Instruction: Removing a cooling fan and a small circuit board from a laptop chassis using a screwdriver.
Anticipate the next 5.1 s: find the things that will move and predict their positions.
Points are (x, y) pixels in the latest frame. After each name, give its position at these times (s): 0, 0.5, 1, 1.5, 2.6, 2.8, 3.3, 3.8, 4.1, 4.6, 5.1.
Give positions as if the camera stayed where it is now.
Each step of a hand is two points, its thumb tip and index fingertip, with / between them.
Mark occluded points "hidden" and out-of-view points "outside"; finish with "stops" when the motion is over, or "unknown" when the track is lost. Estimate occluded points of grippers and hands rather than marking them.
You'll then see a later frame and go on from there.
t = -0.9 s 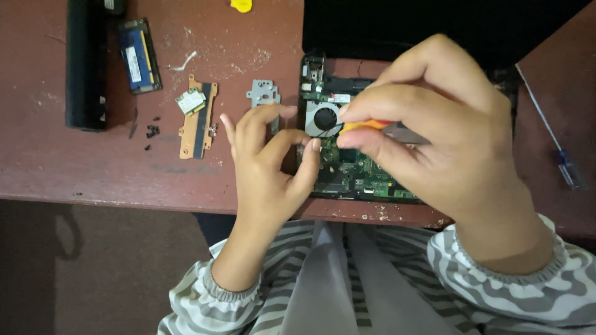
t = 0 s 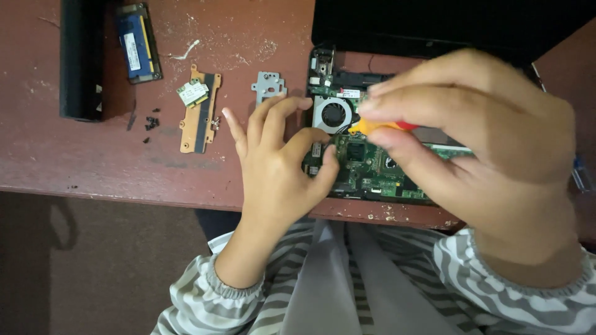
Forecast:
yellow screwdriver with red cap: (366, 127) (364, 120) (361, 137) (370, 118) (389, 123) (393, 120) (393, 121) (403, 126) (406, 114) (410, 95) (399, 108)
left hand: (330, 146)/(326, 145) (321, 135)/(319, 136) (324, 137)/(328, 127) stops
right hand: (370, 111)/(366, 107) (364, 108)/(372, 88) (356, 128)/(357, 116) (364, 117)/(372, 79) (363, 126)/(372, 105) (420, 123)/(379, 81) (401, 116)/(369, 89) (390, 135)/(369, 100) (360, 125)/(367, 117) (372, 123)/(357, 112) (367, 127)/(360, 124)

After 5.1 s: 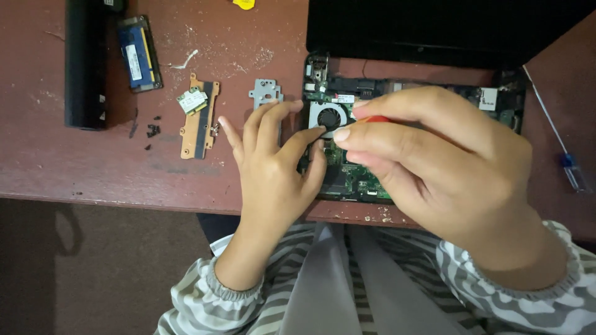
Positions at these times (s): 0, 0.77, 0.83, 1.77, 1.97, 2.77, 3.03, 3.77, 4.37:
yellow screwdriver with red cap: (367, 121) outside outside (526, 115) stops
left hand: (318, 142)/(322, 133) (348, 173)/(333, 172) (351, 180)/(334, 177) (322, 190)/(302, 189) (321, 191)/(301, 191) (324, 189)/(304, 189) (327, 190)/(305, 188) (332, 195)/(306, 186) (341, 208)/(305, 170)

